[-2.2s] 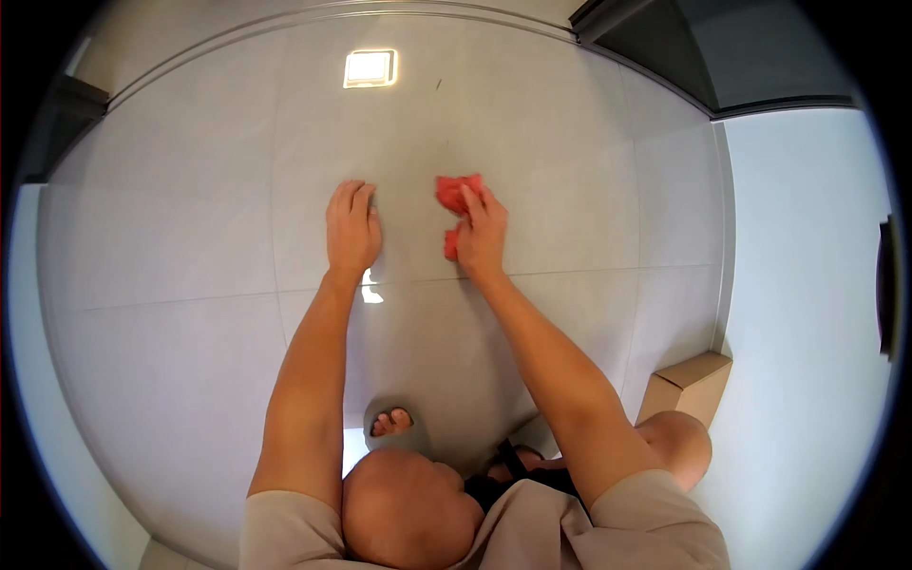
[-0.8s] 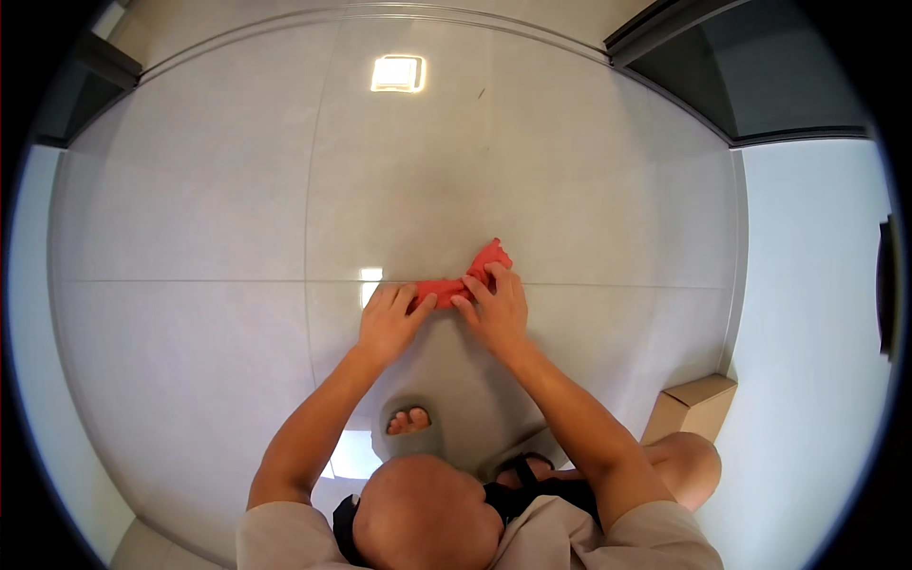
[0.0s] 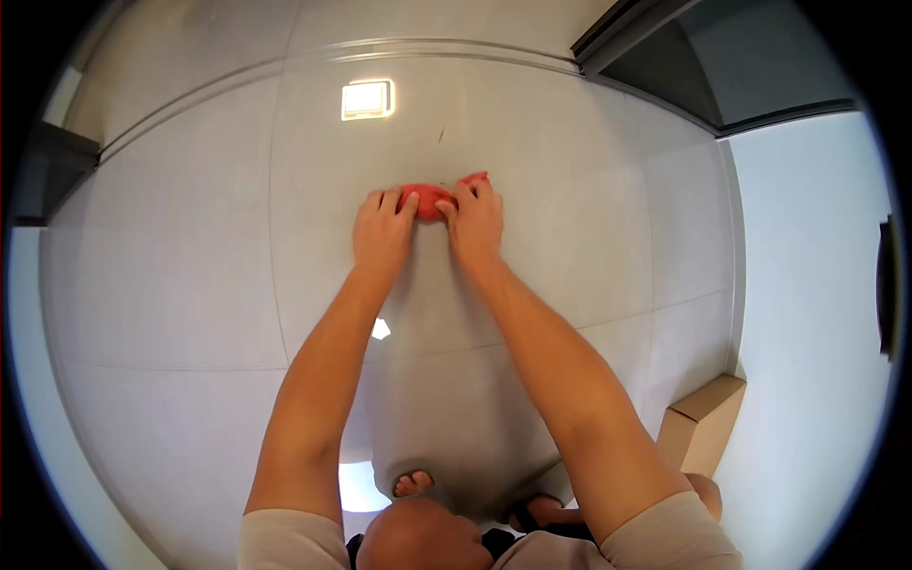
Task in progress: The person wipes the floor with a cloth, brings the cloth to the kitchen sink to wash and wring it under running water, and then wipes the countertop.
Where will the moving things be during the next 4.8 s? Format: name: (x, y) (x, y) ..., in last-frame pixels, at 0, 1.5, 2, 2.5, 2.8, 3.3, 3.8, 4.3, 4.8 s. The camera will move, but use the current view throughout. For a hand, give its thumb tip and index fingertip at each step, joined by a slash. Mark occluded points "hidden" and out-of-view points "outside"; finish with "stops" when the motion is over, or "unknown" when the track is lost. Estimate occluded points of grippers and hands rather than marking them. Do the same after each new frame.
red cloth: (435, 199) (454, 146) (417, 137) (405, 145) (395, 124) (418, 119) (425, 156) (395, 165) (431, 158)
left hand: (401, 219)/(415, 197) (437, 155)/(438, 146) (417, 161)/(407, 140) (405, 165)/(399, 141) (382, 132)/(398, 120) (400, 130)/(413, 108) (409, 178)/(421, 153) (355, 184)/(368, 155) (251, 227)/(248, 202)
right hand: (442, 208)/(454, 196) (476, 135)/(479, 118) (434, 143)/(428, 122) (424, 153)/(411, 141) (426, 116)/(421, 81) (432, 129)/(427, 124) (434, 175)/(432, 157) (409, 185)/(395, 153) (443, 162)/(438, 139)

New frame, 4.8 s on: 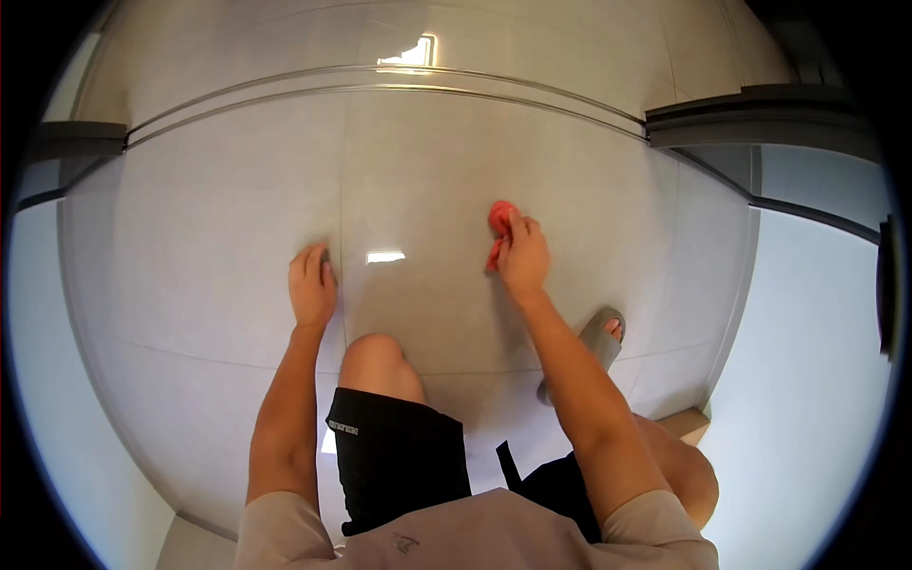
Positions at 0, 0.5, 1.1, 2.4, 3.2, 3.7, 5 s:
red cloth: (500, 228) (401, 239) (437, 240) (220, 258) (252, 292) (263, 308) (198, 299)
left hand: (325, 265)/(323, 243) (304, 288)/(293, 267) (313, 286)/(303, 261) (241, 316)/(232, 307) (239, 315)/(230, 306) (241, 314)/(233, 305) (181, 338)/(168, 333)
right hand: (510, 234)/(510, 212) (407, 244)/(411, 229) (438, 240)/(442, 219) (229, 256)/(215, 250) (263, 296)/(248, 291) (254, 306)/(258, 283) (211, 308)/(193, 301)

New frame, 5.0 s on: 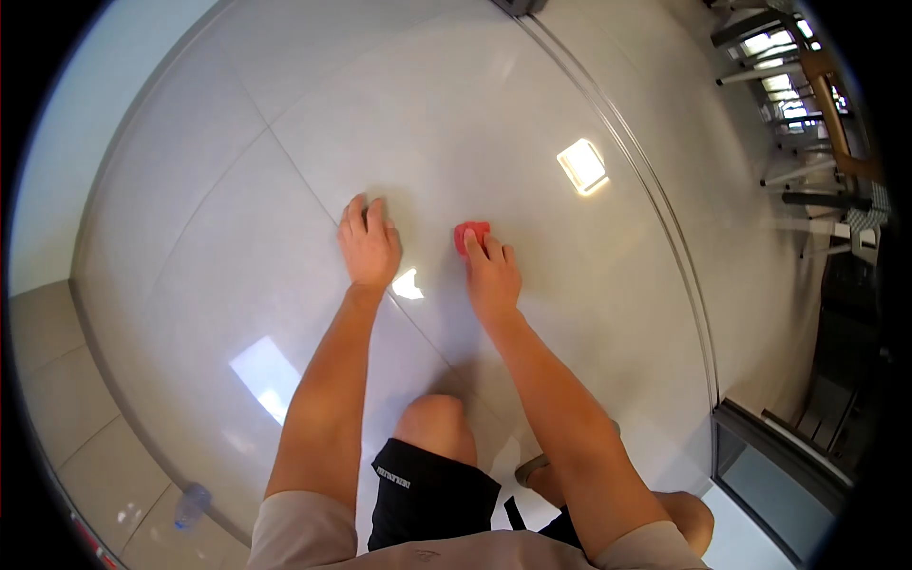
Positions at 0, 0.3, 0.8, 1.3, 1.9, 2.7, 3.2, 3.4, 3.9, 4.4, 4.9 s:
red cloth: (472, 237) (410, 143) (386, 116) (500, 256) (651, 384) hidden hidden hidden hidden hidden hidden
left hand: (388, 226)/(382, 203) (389, 218)/(379, 196) (390, 220)/(380, 198) (484, 287)/(467, 264) (492, 319)/(490, 288) unknown
right hand: (473, 259)/(469, 233) (417, 156)/(414, 130) (391, 137)/(384, 118) (500, 254)/(489, 233) (662, 385)/(649, 354) unknown

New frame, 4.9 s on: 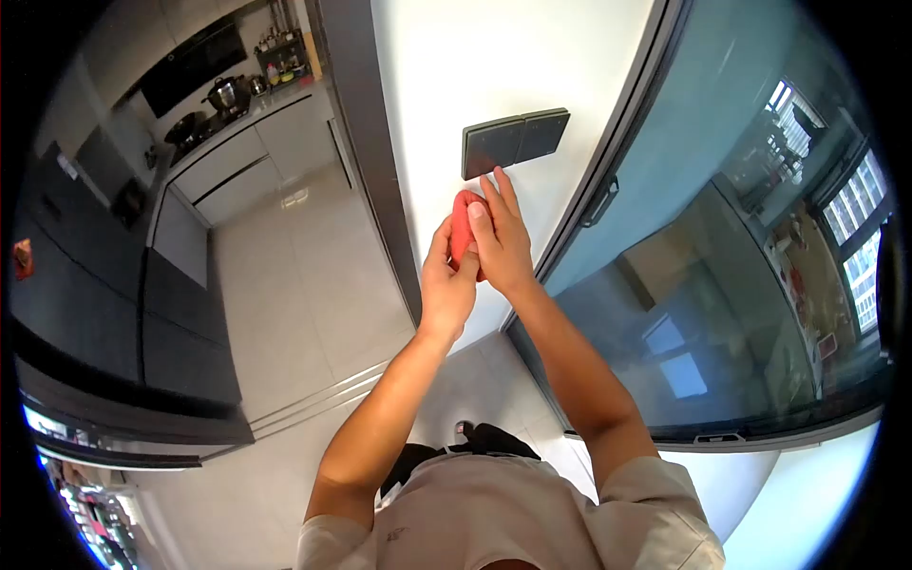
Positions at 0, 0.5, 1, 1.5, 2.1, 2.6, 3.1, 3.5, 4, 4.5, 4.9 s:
red cloth: (465, 228) (325, 283) (240, 241) (267, 157) (347, 81) (425, 47) (461, 41) (468, 47) (473, 46) (466, 54) (464, 59)
left hand: (475, 246)/(461, 216) (323, 299)/(324, 276) (236, 245)/(245, 235) (258, 161)/(266, 159) (339, 81)/(346, 82) (416, 47)/(420, 49) (449, 42)/(451, 43) (457, 46)/(460, 50) (462, 47)/(465, 50) (456, 59)/(458, 60) (456, 58)/(460, 58)
right hand: (478, 206)/(485, 183) (353, 273)/(362, 240) (254, 233)/(260, 221) (279, 146)/(277, 147) (358, 79)/(360, 78) (435, 45)/(436, 46) (477, 33)/(473, 37) (480, 41)/(479, 42) (482, 38)/(481, 40) (471, 44)/(466, 47) (459, 55)/(462, 58)

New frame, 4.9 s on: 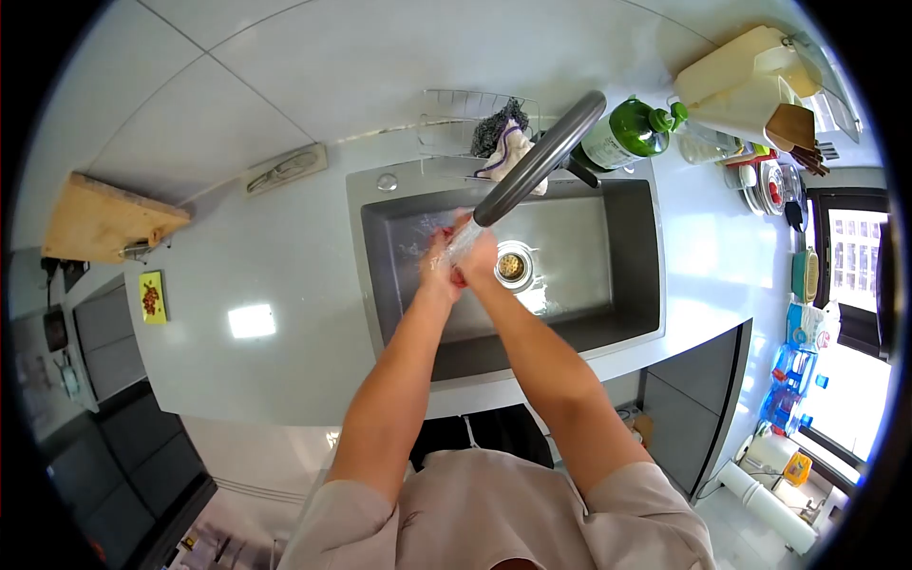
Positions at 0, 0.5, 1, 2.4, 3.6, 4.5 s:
red cloth: (453, 256) (438, 252) (455, 244) (462, 261) (469, 255) (471, 276)
left hand: (434, 228)/(447, 233) (438, 233)/(452, 238) (422, 221)/(445, 224) (439, 241)/(450, 232) (464, 260)/(475, 241) (463, 247)/(478, 250)
right hand: (443, 233)/(453, 237) (447, 257)/(454, 243) (463, 253)/(466, 244) (459, 265)/(462, 254) (482, 216)/(469, 218) (487, 233)/(487, 242)

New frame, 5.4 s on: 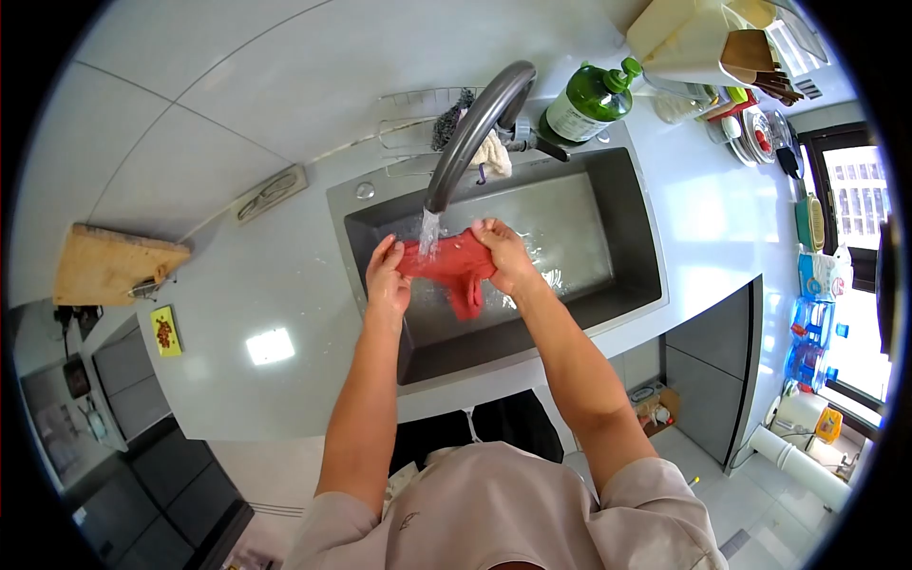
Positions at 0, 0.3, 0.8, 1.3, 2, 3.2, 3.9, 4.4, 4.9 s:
red cloth: (450, 265) (439, 260) (431, 252) (469, 267) (483, 252) (452, 252) (441, 258) (427, 266) (441, 259)
left hand: (406, 245)/(403, 236) (426, 241)/(444, 239) (440, 243)/(456, 247) (433, 253)/(445, 252) (419, 259)/(426, 256) (428, 241)/(439, 245) (440, 269)/(443, 235) (399, 252)/(409, 246) (411, 239)/(439, 248)
right hand: (478, 219)/(471, 222) (411, 303)/(414, 284) (440, 246)/(447, 248) (437, 298)/(434, 279) (454, 241)/(450, 249) (463, 224)/(461, 217) (464, 247)/(458, 255) (453, 231)/(447, 236) (398, 294)/(400, 293)

